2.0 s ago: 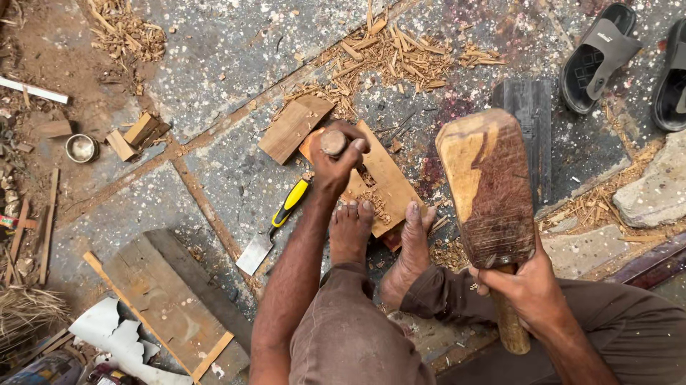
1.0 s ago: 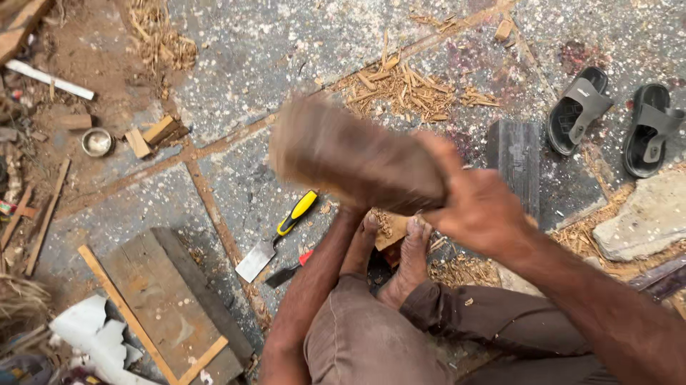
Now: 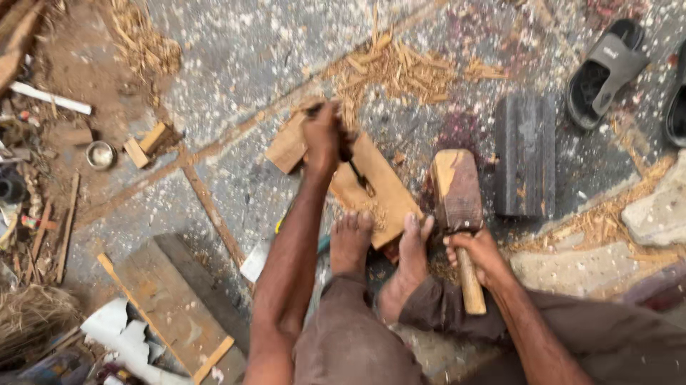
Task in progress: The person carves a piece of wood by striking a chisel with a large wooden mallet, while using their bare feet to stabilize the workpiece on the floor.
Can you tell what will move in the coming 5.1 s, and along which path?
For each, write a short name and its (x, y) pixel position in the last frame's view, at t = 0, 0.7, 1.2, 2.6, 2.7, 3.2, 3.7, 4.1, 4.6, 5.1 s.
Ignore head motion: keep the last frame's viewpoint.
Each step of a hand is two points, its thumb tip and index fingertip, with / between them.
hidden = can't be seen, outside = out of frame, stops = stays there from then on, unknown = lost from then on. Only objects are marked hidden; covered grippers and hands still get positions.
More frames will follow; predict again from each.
large wooden mallet: (459, 209) (453, 197) (508, 145) (431, 86) (374, 140) (454, 200) (507, 118) (406, 105) (376, 146) (423, 160)
wooden-handled chisel: (343, 148) (342, 156) (360, 132) (357, 146) (350, 145) (313, 137) (351, 158) (344, 166) (335, 175) (327, 185)
left hand: (338, 111)/(339, 131) (368, 138)/(359, 149) (385, 120)/(372, 132) (380, 139)/(364, 144) (374, 155)/(362, 149) (321, 109)/(322, 120) (374, 141)/(360, 151) (386, 131)/(376, 121) (368, 143)/(355, 145) (326, 166)/(332, 177)
right hand: (449, 241)/(447, 241) (443, 232)/(448, 215) (475, 223)/(480, 208) (423, 169)/(431, 109) (436, 194)/(432, 127) (442, 243)/(470, 211) (467, 199)/(479, 173) (455, 165)/(469, 89) (434, 183)/(429, 102) (428, 210)/(460, 143)

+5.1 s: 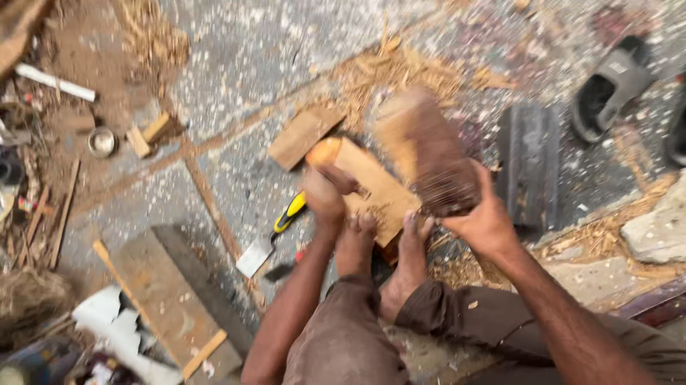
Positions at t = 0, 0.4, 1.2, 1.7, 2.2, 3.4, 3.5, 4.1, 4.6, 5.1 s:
large wooden mallet: (432, 160) (477, 199) (473, 198) (466, 193) (466, 193) (486, 169) (515, 143) (469, 204) (458, 211) (489, 156)
wooden-handled chisel: (334, 180) (353, 167) (355, 145) (369, 156) (357, 161) (378, 170) (388, 184) (367, 188) (360, 167) (382, 195)
left hand: (336, 161)/(340, 173) (366, 171)/(339, 154) (379, 159)/(362, 144) (399, 152)/(388, 157) (383, 152)/(376, 159) (406, 169)/(395, 174) (411, 177)/(401, 178) (393, 166)/(388, 166) (391, 161)/(382, 167) (407, 191)/(400, 188)
right hand: (433, 210)/(470, 145) (464, 228)/(467, 229) (460, 231)/(459, 233) (452, 226)/(453, 225) (453, 224)/(454, 224) (462, 220)/(484, 191) (468, 210)/(487, 186) (454, 240)/(479, 209) (446, 243)/(452, 233) (456, 223)/(465, 182)

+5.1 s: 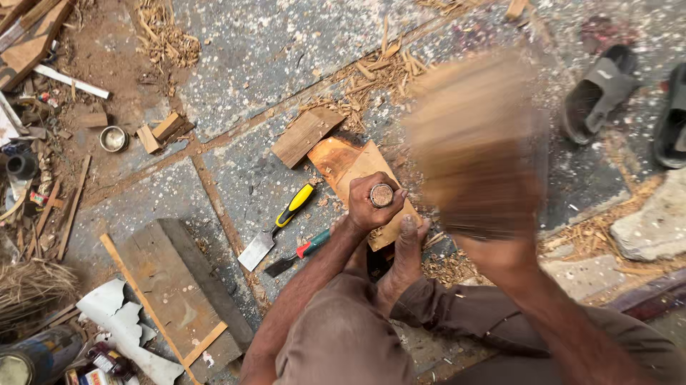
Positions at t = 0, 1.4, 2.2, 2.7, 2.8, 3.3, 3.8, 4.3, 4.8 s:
large wooden mallet: (480, 155) (508, 177) (458, 224) (540, 147) (593, 123) (445, 203) (512, 145) (378, 148) (457, 224)
wooden-handled chisel: (381, 196) (374, 170) (337, 158) (371, 171) (371, 172) (333, 160) (356, 159) (364, 155) (371, 151)
left hand: (405, 191)/(398, 189) (397, 164)/(386, 171) (344, 137)/(339, 142) (395, 162)/(385, 168) (396, 164)/(385, 170) (332, 132)/(336, 145) (381, 150)/(371, 161) (379, 164)/(373, 153) (399, 144)/(390, 140)
right hand: (451, 220)/(458, 179) (474, 235)/(488, 211) (446, 261)/(470, 234) (484, 229)/(491, 214) (488, 215)/(508, 194) (438, 260)/(478, 208) (473, 232)/(488, 202) (425, 192)/(435, 123) (443, 253)/(451, 246)

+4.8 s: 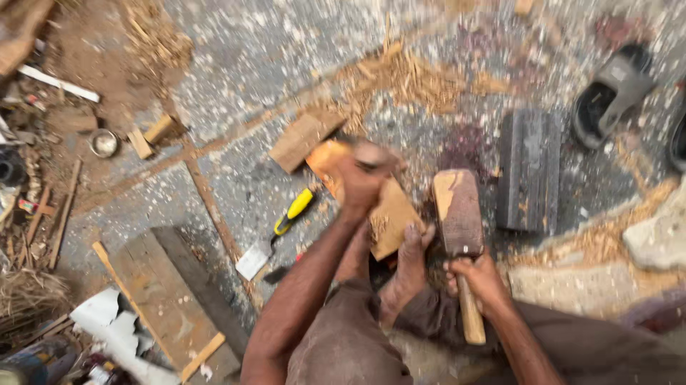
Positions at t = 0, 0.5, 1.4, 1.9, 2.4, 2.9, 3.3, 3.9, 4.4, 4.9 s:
large wooden mallet: (460, 230) (455, 225) (459, 221) (459, 222) (468, 217) (330, 171) (328, 111) (479, 231) (471, 217) (386, 197)
wooden-handled chisel: (370, 160) (349, 167) (345, 145) (334, 160) (330, 174) (333, 173) (335, 172) (336, 167) (354, 185) (350, 169)
left hand: (399, 153)/(389, 149) (373, 152)/(364, 161) (373, 134)/(363, 143) (352, 145)/(346, 149) (321, 153)/(323, 154) (331, 162)/(327, 163) (352, 157)/(342, 157) (359, 155)/(354, 160) (376, 171)/(368, 173) (389, 185)/(382, 180)
right hand: (446, 260)/(454, 252) (441, 256)/(447, 246) (446, 254)/(448, 253) (445, 254)/(448, 250) (451, 253)/(468, 231) (401, 185)/(379, 143) (384, 195)/(397, 87) (461, 261)/(461, 260) (455, 258)/(476, 230) (449, 237)/(438, 172)

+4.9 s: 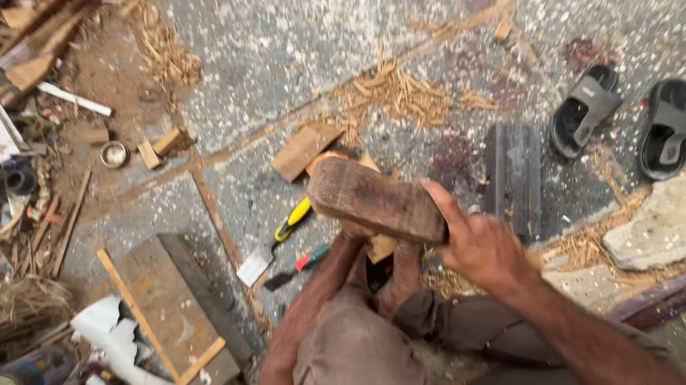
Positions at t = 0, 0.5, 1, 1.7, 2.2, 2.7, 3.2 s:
large wooden mallet: (386, 205) (403, 192) (464, 237) (461, 233) (476, 172) (337, 144) (355, 138)
wooden-handled chisel: (353, 180) (350, 165) (347, 149) (336, 177) (334, 187) (346, 210) (339, 197)
left hand: (388, 195)/(381, 191) (381, 182)/(372, 180) (366, 146)/(350, 138) (346, 164)/(343, 167) (341, 175)/(339, 174) (367, 187)/(360, 185) (360, 190)/(352, 182)
right hand: (444, 243)/(434, 182) (435, 247)/(450, 180) (450, 264)/(449, 266) (446, 261)/(445, 264) (449, 236)/(455, 218) (383, 223)/(403, 141) (407, 219)/(432, 127)

